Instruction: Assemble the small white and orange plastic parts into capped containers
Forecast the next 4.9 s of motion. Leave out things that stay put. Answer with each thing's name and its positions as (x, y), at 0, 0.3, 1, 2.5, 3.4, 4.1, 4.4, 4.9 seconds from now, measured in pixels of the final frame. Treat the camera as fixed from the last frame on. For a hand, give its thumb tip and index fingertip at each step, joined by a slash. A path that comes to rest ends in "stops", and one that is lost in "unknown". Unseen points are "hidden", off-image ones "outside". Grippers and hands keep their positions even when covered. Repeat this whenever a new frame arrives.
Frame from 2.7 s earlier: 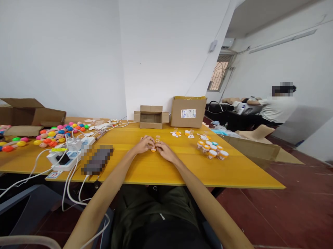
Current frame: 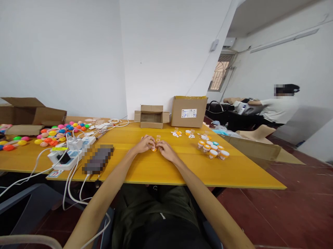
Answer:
right hand: (158, 148)/(153, 150) (157, 148)/(152, 149) (165, 146)/(159, 143) (162, 147)/(156, 146) (161, 146)/(156, 144) (156, 147)/(153, 149) stops

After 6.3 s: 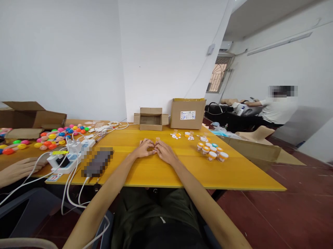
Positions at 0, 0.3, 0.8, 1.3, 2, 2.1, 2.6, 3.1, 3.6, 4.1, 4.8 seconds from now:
small round white lid: hidden hidden hidden hidden hidden hidden (146, 147) (144, 145) (148, 140) (151, 143) (153, 144)
left hand: (157, 153)/(156, 151) (157, 153)/(156, 151) (156, 153)/(156, 151) (157, 153)/(156, 151) (157, 153)/(156, 151) (156, 153)/(156, 150) (146, 143)/(147, 141) (145, 147)/(146, 146) (149, 138)/(149, 142) (153, 141)/(150, 145) (156, 143)/(152, 146)

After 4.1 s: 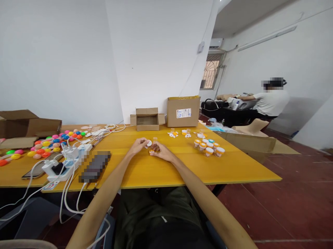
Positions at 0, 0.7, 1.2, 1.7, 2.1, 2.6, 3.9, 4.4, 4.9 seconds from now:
small round white lid: (149, 143) (151, 145) (151, 146) (151, 146) (152, 146) (152, 146) (152, 149) stops
left hand: (151, 141)/(148, 145) (153, 143)/(150, 147) (152, 143)/(150, 149) (153, 144)/(150, 148) (153, 145)/(150, 149) (154, 147)/(151, 149) (156, 152)/(152, 150) stops
right hand: (148, 155)/(150, 149) (152, 145)/(151, 145) (152, 145)/(152, 146) (152, 145)/(151, 147) (152, 145)/(151, 147) (152, 146)/(152, 147) (151, 149)/(152, 150) stops

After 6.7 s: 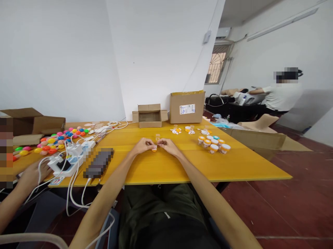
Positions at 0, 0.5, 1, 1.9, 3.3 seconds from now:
left hand: (157, 147)/(154, 149) (157, 150)/(154, 150) (157, 150)/(154, 150) (149, 139)/(150, 138) (149, 145)/(151, 145)

